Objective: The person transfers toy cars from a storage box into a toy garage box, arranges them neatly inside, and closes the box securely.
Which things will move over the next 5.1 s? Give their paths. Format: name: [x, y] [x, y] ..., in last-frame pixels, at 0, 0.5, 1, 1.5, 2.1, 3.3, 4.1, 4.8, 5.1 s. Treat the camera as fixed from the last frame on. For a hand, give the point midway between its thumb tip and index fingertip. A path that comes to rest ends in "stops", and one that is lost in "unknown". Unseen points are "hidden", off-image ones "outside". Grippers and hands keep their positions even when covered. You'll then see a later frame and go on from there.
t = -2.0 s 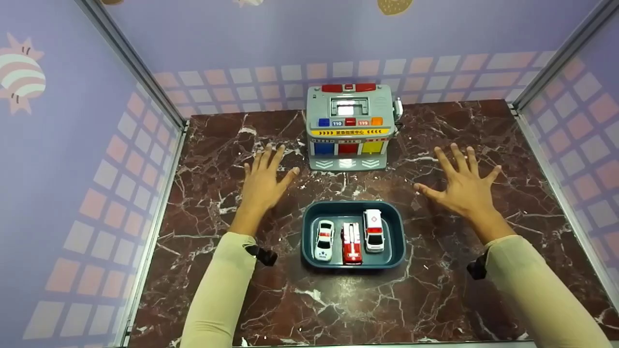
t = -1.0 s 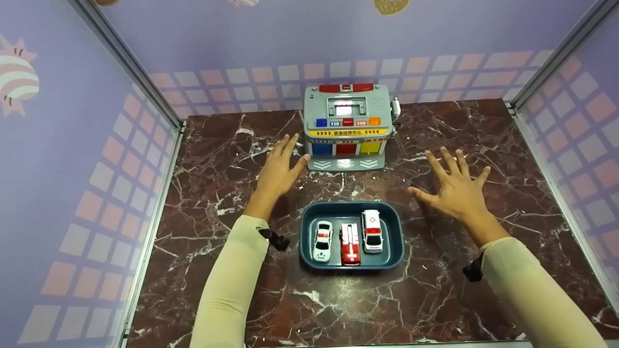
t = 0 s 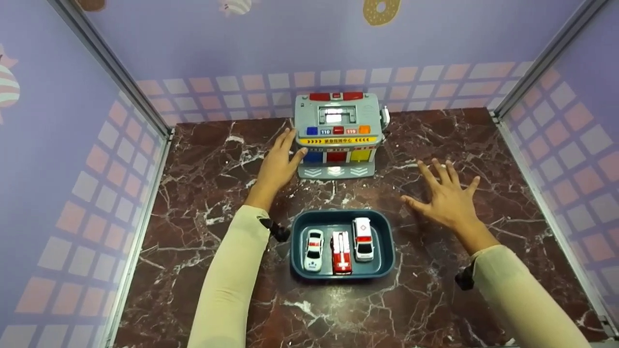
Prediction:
right hand: [407, 175] [406, 177] [405, 177] [403, 177] [394, 171] [377, 156] [372, 150] [368, 146] [367, 142]

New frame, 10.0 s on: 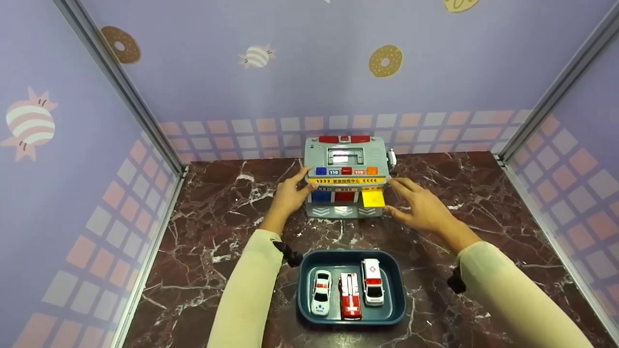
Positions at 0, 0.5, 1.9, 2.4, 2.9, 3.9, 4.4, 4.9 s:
right hand: [382, 190] [386, 208] [374, 252] [371, 262] [368, 270] [367, 281] [366, 282] [366, 274]

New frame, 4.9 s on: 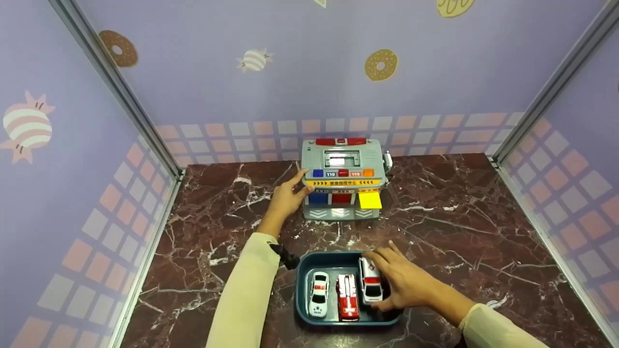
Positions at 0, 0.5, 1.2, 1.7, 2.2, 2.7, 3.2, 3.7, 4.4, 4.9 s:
white toy ambulance: [370, 280] [374, 268] [379, 248] [380, 241] [385, 235] [391, 229] [392, 228] [387, 228] [378, 233] [373, 231]
right hand: [363, 276] [366, 263] [373, 244] [375, 237] [379, 231] [386, 226] [387, 224] [383, 225] [373, 229] [366, 228]

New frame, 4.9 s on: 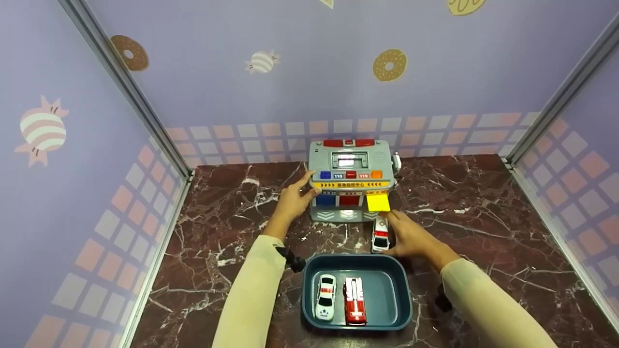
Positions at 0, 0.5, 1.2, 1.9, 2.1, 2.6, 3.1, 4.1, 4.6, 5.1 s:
white toy ambulance: [381, 234] [378, 228] [375, 224] [375, 223] [375, 223] [375, 222] [374, 222] [375, 218] stops
right hand: [374, 231] [372, 225] [373, 224] [372, 218] [374, 218] [378, 214] [377, 210] [375, 205] [374, 203] [375, 199]

